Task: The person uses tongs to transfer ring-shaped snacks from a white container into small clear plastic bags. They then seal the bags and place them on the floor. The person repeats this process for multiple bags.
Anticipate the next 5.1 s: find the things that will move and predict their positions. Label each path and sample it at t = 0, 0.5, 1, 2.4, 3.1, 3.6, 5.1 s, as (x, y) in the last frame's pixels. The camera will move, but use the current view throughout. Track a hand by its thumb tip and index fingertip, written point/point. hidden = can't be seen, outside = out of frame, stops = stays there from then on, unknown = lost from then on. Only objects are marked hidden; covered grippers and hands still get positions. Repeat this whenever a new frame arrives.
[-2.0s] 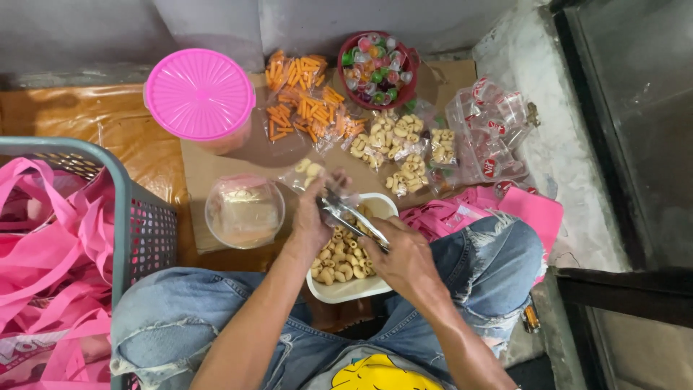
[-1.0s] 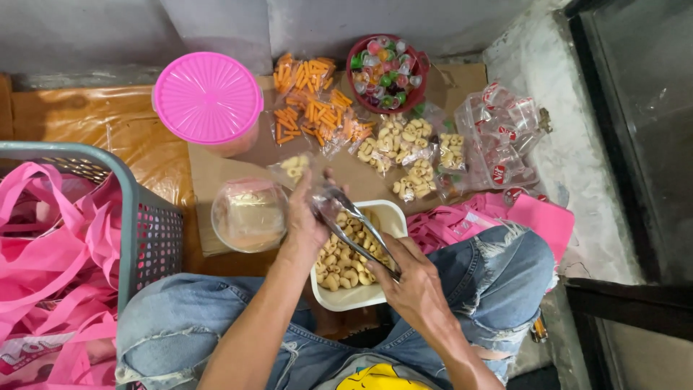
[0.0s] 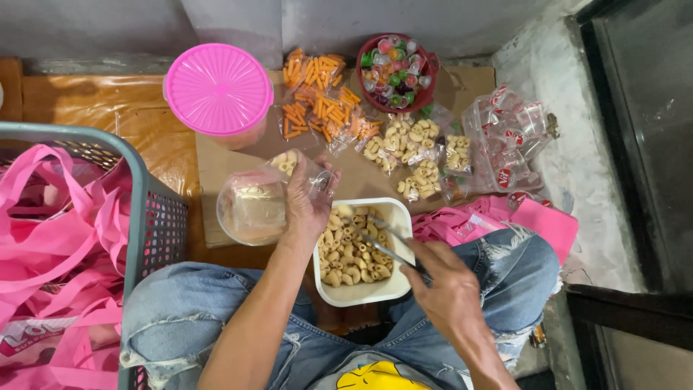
metal tongs: (390, 247) (370, 229) (367, 230) (401, 249) (387, 255) (356, 253) (374, 230)
small clear plastic bag of ring snacks: (299, 170) (312, 176) (310, 176) (310, 174) (305, 173) (311, 176) (317, 174)
left hand: (298, 156)/(313, 158) (321, 166)/(323, 163) (321, 167)/(330, 167) (289, 160)/(316, 165) (294, 158)/(311, 162) (305, 159)/(316, 163) (306, 163)/(325, 166)
right hand: (402, 269)/(407, 245) (380, 255)/(395, 225) (375, 255)/(381, 233) (415, 279)/(418, 251) (398, 275)/(401, 255) (365, 270)/(367, 254) (385, 260)/(390, 235)

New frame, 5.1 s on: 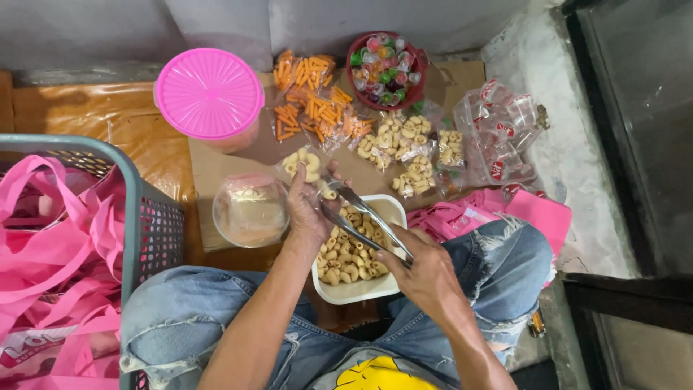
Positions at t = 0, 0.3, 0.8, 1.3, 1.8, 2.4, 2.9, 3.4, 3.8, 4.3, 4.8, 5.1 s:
metal tongs: (368, 225) (364, 222) (383, 239) (362, 278) (374, 271) (381, 260) (368, 271) (370, 217) (382, 243) (352, 255) (383, 233) (381, 230)
left hand: (299, 162)/(318, 165) (334, 174)/(343, 177) (308, 168)/(318, 164) (309, 165)/(323, 165) (306, 165)/(318, 167) (302, 162)/(319, 164) (306, 162)/(321, 165) (306, 165)/(320, 170) (303, 164)/(323, 164) (307, 164)/(325, 162) (310, 166)/(317, 165) (309, 166)/(320, 167)
right hand: (380, 255)/(384, 230) (370, 242)/(372, 221) (397, 265)/(405, 235) (377, 297)/(380, 280) (391, 288)/(389, 280) (398, 277)/(397, 262) (385, 284)/(392, 272) (382, 243)/(390, 213) (395, 266)/(395, 245) (375, 264)/(364, 252) (401, 257)/(407, 228) (391, 253)/(398, 226)

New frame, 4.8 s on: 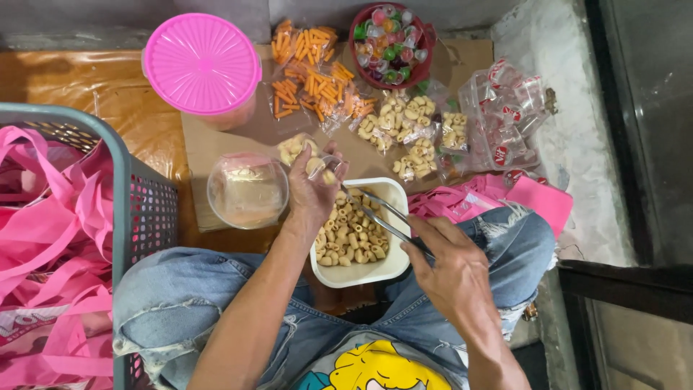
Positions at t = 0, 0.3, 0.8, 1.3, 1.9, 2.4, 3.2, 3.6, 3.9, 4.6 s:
metal tongs: (388, 219) (385, 216) (360, 237) (392, 235) (383, 212) (392, 219) (370, 224) (382, 214) (365, 204) (382, 208)
small clear plastic bag of ring snacks: (306, 157) (306, 155) (307, 156) (307, 157) (313, 156) (310, 153) (304, 151) (314, 153) (318, 153) (320, 153)
left hand: (311, 146)/(318, 146) (310, 146)/(321, 147) (312, 145)/(324, 145) (310, 146)/(312, 149) (317, 147)/(337, 144) (312, 146)/(329, 144) (314, 144)/(320, 144) (318, 145)/(336, 144) (322, 151)/(344, 146) (337, 159)/(342, 151)
right hand: (405, 244)/(413, 215) (395, 239)/(403, 212) (372, 255)/(375, 242) (407, 255)/(409, 229) (398, 239)/(406, 210) (405, 250)/(419, 215) (379, 243)/(383, 227) (396, 238)/(406, 208) (380, 236)/(395, 197) (395, 234)/(405, 207)

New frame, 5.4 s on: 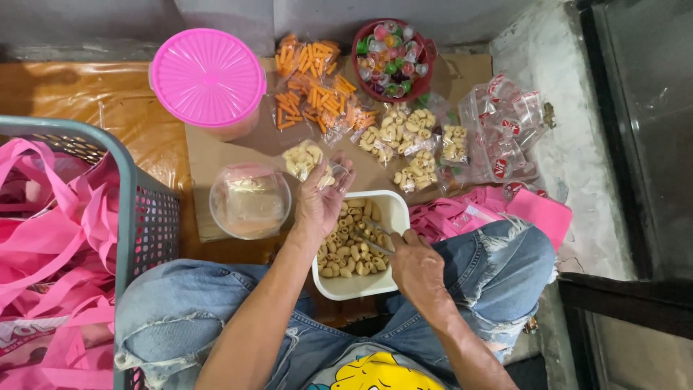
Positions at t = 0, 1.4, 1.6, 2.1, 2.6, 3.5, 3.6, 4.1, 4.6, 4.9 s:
metal tongs: (376, 237) (389, 219) (394, 222) (398, 223) (382, 268) stops
small clear plastic bag of ring snacks: (310, 165) (316, 171) (316, 171) (307, 167) (326, 171) (371, 178) (376, 179) (374, 179) (371, 180) (397, 209)
left hand: (323, 159)/(327, 159) (322, 162)/(341, 161) (321, 162)/(333, 160) (318, 160)/(327, 159) (336, 168)/(349, 160) (361, 183)/(363, 170) (368, 183)/(367, 168) (373, 191)/(366, 171) (378, 201)/(368, 178) (329, 178)/(371, 166)
right hand: (396, 260)/(395, 240) (405, 247)/(405, 232) (412, 249)/(413, 230) (408, 251)/(419, 226) (366, 227)/(374, 214) (413, 182)/(411, 179) (414, 181)/(423, 164) (406, 189)/(413, 179) (403, 187)/(405, 189) (431, 188)/(428, 187)

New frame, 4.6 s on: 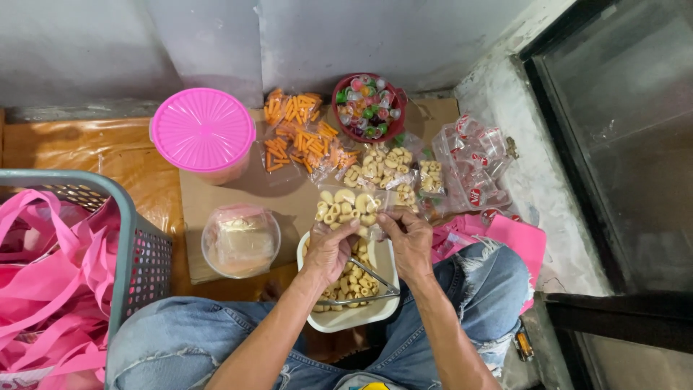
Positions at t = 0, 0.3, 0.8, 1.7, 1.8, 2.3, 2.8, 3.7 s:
small clear plastic bag of ring snacks: (351, 209) (374, 232) (360, 251) (368, 263) stops
left hand: (359, 228)/(349, 208) (312, 208)/(350, 197) (358, 222)/(361, 221) (362, 248)/(352, 224) (362, 249)/(349, 225) (364, 256)/(350, 231) (362, 250)/(355, 229) (358, 254)/(358, 238)
right hand: (379, 214)/(381, 215) (403, 212)/(400, 211) (384, 239)/(387, 227) (385, 241)/(393, 232) (384, 242)/(392, 232) (382, 243)/(388, 235) (376, 244)/(382, 235) (369, 248)/(378, 242)

